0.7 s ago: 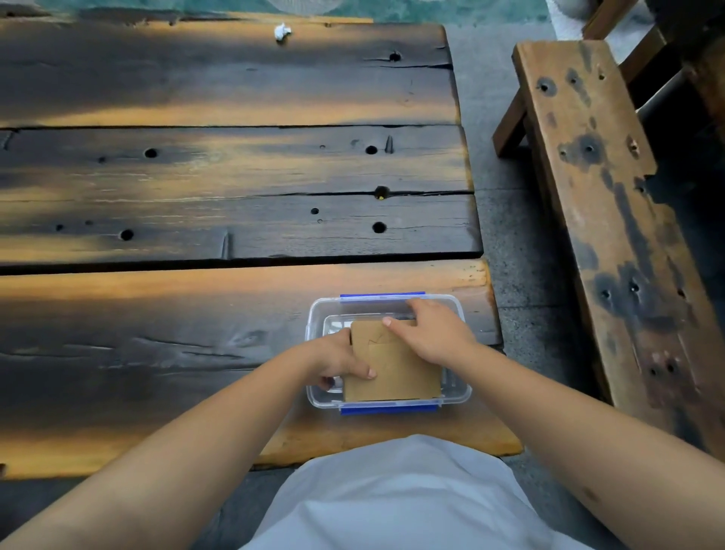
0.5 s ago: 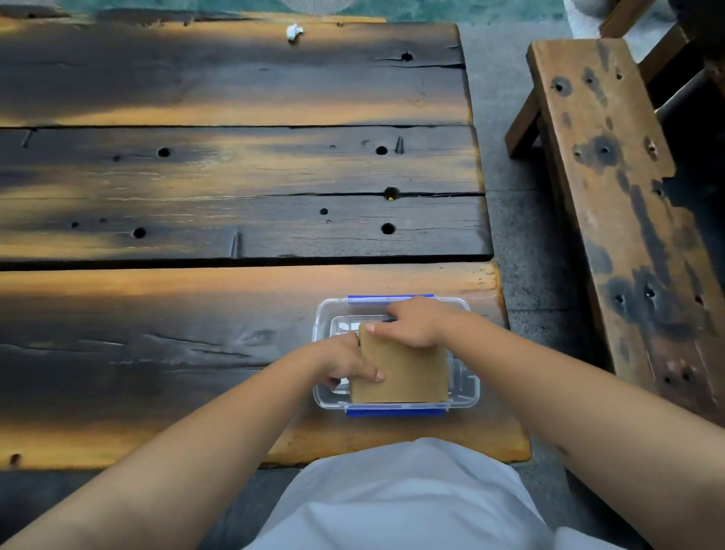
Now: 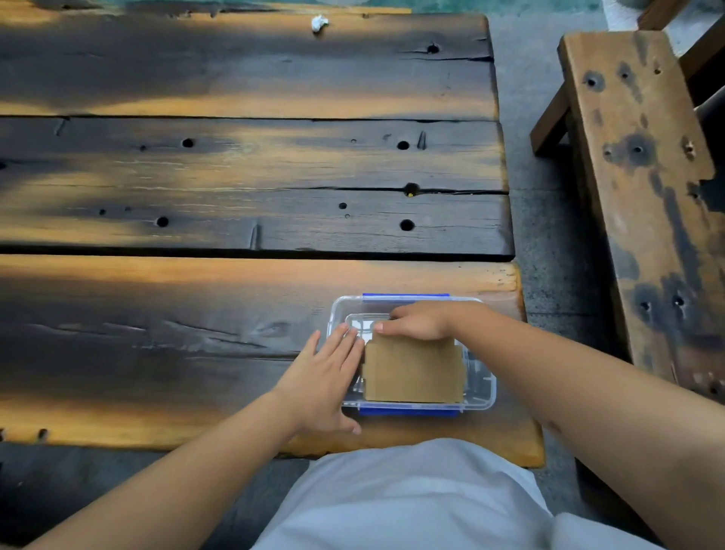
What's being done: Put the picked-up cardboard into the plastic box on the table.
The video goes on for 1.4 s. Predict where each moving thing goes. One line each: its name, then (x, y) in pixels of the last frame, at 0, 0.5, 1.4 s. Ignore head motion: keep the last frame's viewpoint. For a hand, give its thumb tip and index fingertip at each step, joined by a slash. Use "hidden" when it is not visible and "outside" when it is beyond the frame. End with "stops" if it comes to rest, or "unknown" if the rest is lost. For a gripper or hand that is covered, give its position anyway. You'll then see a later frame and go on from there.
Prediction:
brown cardboard piece: (413, 366) (418, 362) (423, 349)
left hand: (363, 426)/(357, 336) (381, 405)/(366, 320) (371, 385)/(354, 321)
right hand: (370, 324)/(390, 321) (395, 308)/(404, 312) (465, 362)/(491, 337)

